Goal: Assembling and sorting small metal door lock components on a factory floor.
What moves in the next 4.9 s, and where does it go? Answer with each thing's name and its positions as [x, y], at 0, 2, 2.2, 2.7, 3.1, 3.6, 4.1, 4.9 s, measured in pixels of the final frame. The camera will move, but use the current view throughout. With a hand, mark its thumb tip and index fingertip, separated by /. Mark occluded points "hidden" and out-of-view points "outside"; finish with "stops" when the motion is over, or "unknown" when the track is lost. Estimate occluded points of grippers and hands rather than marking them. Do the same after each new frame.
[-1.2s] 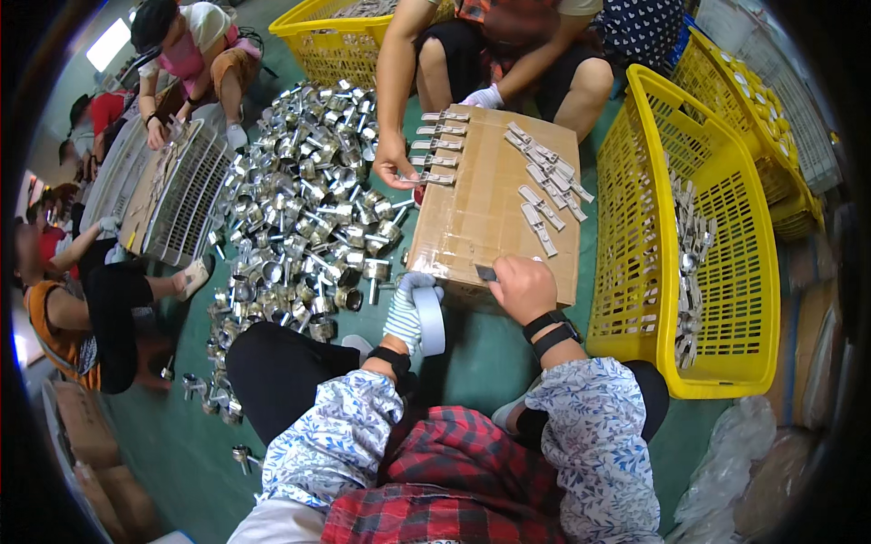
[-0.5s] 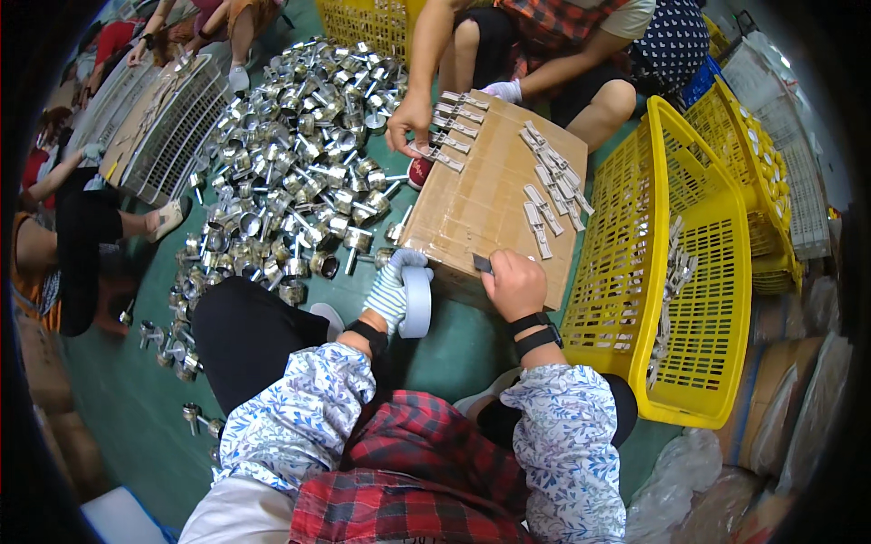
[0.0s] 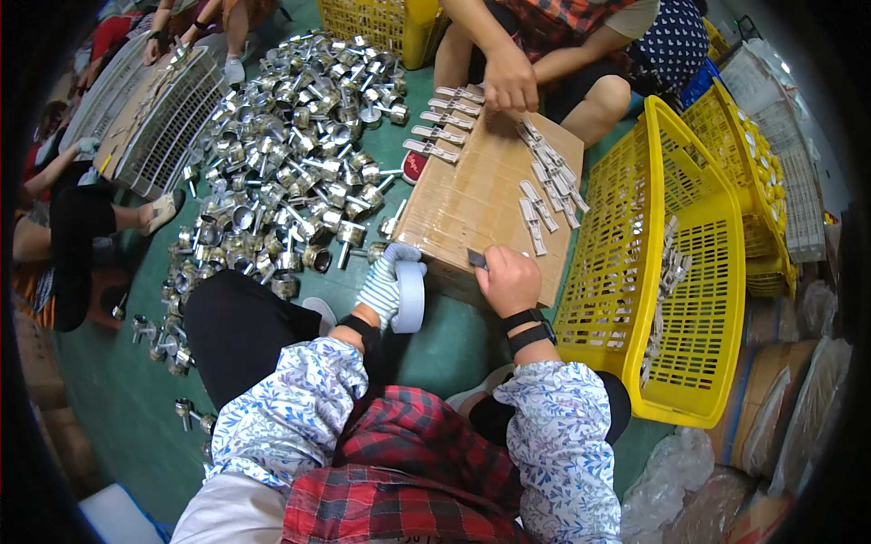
small dark cutter blade: [478, 258] [474, 259] [475, 259] [476, 258] [475, 259] [476, 258] [475, 259] [499, 257]

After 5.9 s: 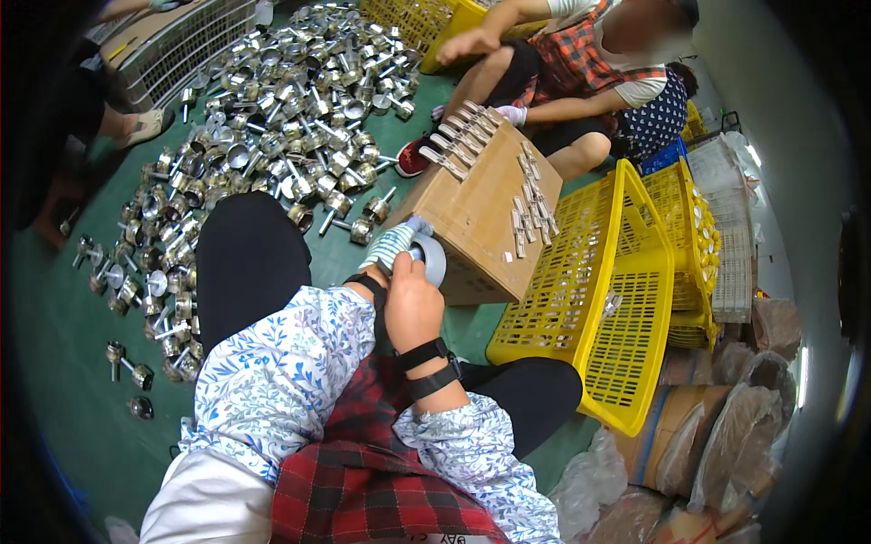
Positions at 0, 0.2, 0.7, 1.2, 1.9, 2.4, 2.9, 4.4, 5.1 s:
roll of clear tape: [427, 260] [428, 262] [430, 261] [433, 264] [434, 266] [437, 267] [431, 261] [411, 269] [419, 264]
small dark cutter blade: [384, 271] [385, 274] [392, 278] [399, 283] [411, 287] [404, 283] [397, 278] [328, 277] [401, 295]
left hand: [422, 220]/[429, 234] [426, 240]/[430, 233] [421, 248]/[426, 229] [417, 249]/[427, 227] [420, 252]/[427, 232] [426, 249]/[431, 230] [420, 246]/[424, 223] [408, 247]/[419, 227] [417, 244]/[424, 223]
right hand: [397, 276]/[403, 269] [397, 281]/[403, 266] [404, 278]/[413, 268] [397, 285]/[411, 275] [406, 284]/[417, 276] [416, 284]/[420, 274] [397, 280]/[406, 272] [346, 288]/[357, 283] [408, 302]/[410, 293]

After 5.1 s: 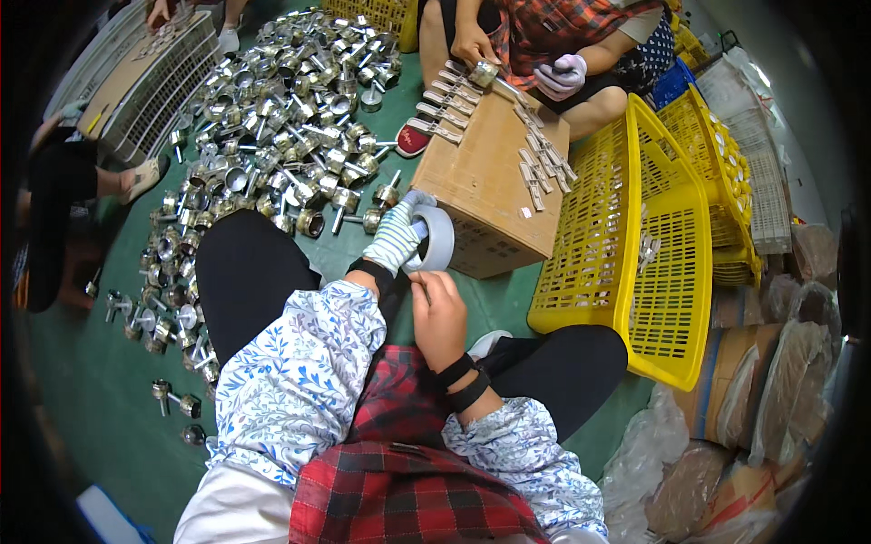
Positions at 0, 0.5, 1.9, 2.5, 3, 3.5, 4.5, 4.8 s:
roll of clear tape: [431, 241] [426, 242] [406, 243] stops
small dark cutter blade: [408, 276] [390, 263] [501, 206] stops
left hand: [424, 222]/[428, 198] [432, 220]/[428, 200] [431, 225]/[429, 213] stops
right hand: [418, 282]/[418, 272] [397, 274]/[403, 266] [500, 213]/[511, 209] stops

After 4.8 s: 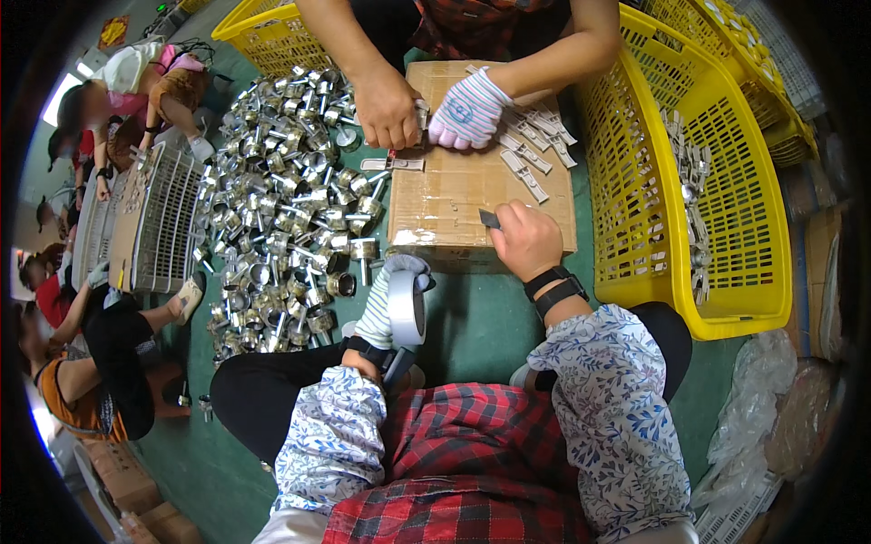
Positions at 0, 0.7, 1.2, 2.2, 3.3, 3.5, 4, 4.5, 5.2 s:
roll of clear tape: [406, 307] [407, 307] [407, 306] [407, 309] [380, 298] [375, 306] [397, 351] stops
small dark cutter blade: [490, 219] [490, 219] [490, 218] [489, 219] [488, 249] [486, 248] [484, 244] [485, 244] [485, 252]
left hand: [424, 280]/[418, 266] [427, 279]/[420, 265] [427, 280]/[421, 265] [423, 281]/[420, 267] [395, 270]/[397, 247] [403, 287]/[402, 255] [408, 322]/[409, 309] [418, 326]/[416, 312] [418, 327]/[414, 315]
right hand: [495, 229]/[503, 219] [495, 229]/[504, 220] [496, 228]/[506, 219] [494, 228]/[503, 219] [498, 254]/[502, 240] [497, 251]/[502, 238] [494, 252]/[498, 236] [494, 252]/[499, 237] [488, 251]/[502, 244]

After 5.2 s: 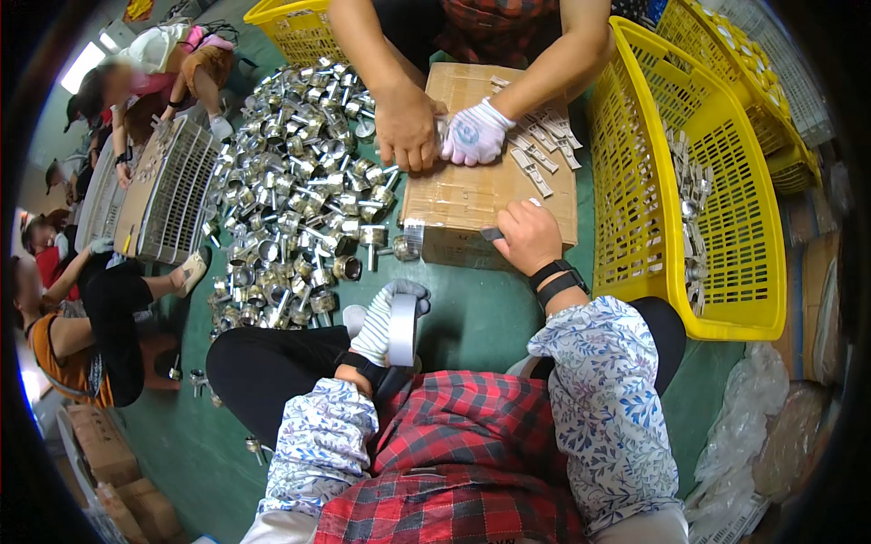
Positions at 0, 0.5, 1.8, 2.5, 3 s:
roll of clear tape: [403, 329] [405, 329] [416, 310] [422, 312] [427, 315]
small dark cutter blade: [491, 234] [491, 233] [494, 232] [494, 229] [420, 260]
left hand: [423, 302]/[420, 290] [423, 298]/[421, 285] [423, 281]/[427, 275] [429, 283]/[433, 279] [415, 293]/[433, 278]
right hand: [495, 233]/[508, 227] [495, 233]/[506, 226] [498, 236]/[506, 226] [491, 225]/[506, 222] [431, 264]/[432, 256]

